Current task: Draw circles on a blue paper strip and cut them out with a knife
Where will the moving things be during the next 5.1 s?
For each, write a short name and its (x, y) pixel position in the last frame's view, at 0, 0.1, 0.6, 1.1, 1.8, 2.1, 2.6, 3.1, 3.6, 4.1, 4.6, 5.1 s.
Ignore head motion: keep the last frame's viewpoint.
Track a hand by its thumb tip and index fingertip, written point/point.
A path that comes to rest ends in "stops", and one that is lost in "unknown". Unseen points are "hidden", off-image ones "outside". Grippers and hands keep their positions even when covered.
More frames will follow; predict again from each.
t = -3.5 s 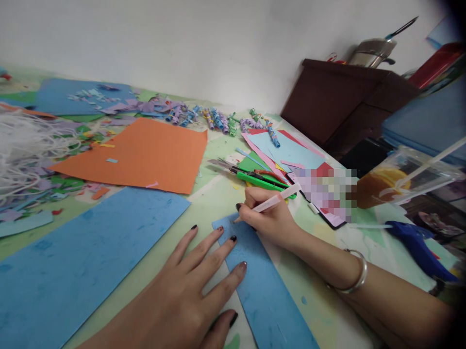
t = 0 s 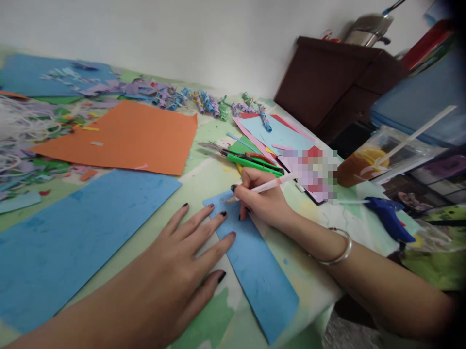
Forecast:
left hand: (216, 265)/(237, 240) (218, 268)/(237, 241) (224, 267)/(236, 242) (242, 278)/(237, 242) (224, 273)/(238, 239) (226, 269)/(237, 237) stops

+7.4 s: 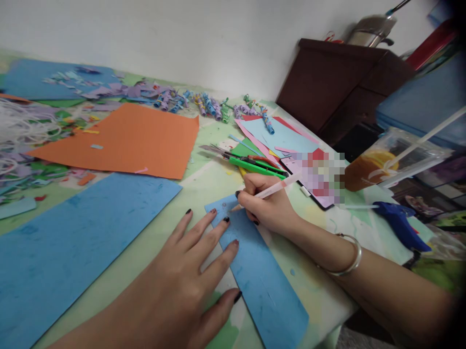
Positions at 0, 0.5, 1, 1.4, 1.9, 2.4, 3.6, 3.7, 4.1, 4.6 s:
pale pink pen: (267, 192) (264, 196) (265, 193) (265, 195) (263, 189) (280, 188) (273, 204) stops
left hand: (228, 278)/(241, 245) (226, 279)/(240, 245) (229, 276)/(239, 244) (227, 278)/(240, 245) (227, 278)/(242, 244) (228, 291)/(241, 247) (224, 305)/(241, 248) (223, 304)/(241, 249) (221, 304)/(241, 248) (220, 307)/(241, 248)
right hand: (240, 197)/(262, 201) (237, 200)/(259, 205) (239, 196)/(260, 201) (238, 199)/(260, 203) (234, 188)/(254, 195) (251, 192)/(257, 192) (244, 209)/(266, 217) stops

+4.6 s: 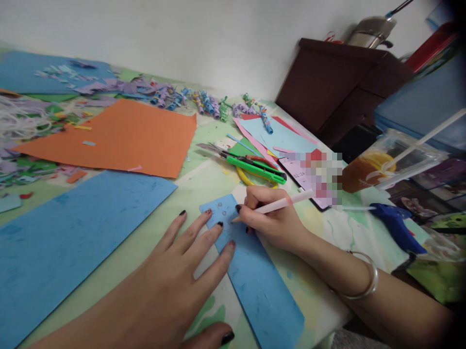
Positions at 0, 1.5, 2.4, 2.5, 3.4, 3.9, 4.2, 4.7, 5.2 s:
right hand: (242, 210)/(264, 219) (237, 211)/(260, 221) (238, 208)/(261, 217) (240, 210)/(263, 217) (237, 209)/(260, 219) (241, 211)/(264, 218) (237, 209)/(258, 211) (241, 207)/(265, 216) (238, 210)/(263, 218)

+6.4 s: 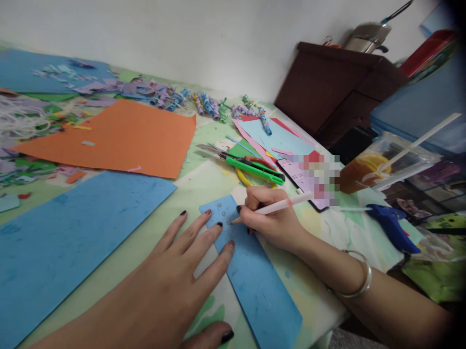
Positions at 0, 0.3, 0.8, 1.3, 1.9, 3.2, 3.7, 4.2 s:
pale pink pen: (272, 208) (271, 205) (269, 209) (270, 206) (273, 205) (285, 232) stops
right hand: (242, 211)/(265, 217) (241, 207)/(265, 215) (238, 210)/(261, 218) (241, 207)/(264, 215) (242, 207)/(266, 217) (254, 227)/(274, 239) (253, 229)/(276, 244) (257, 229)/(277, 241)

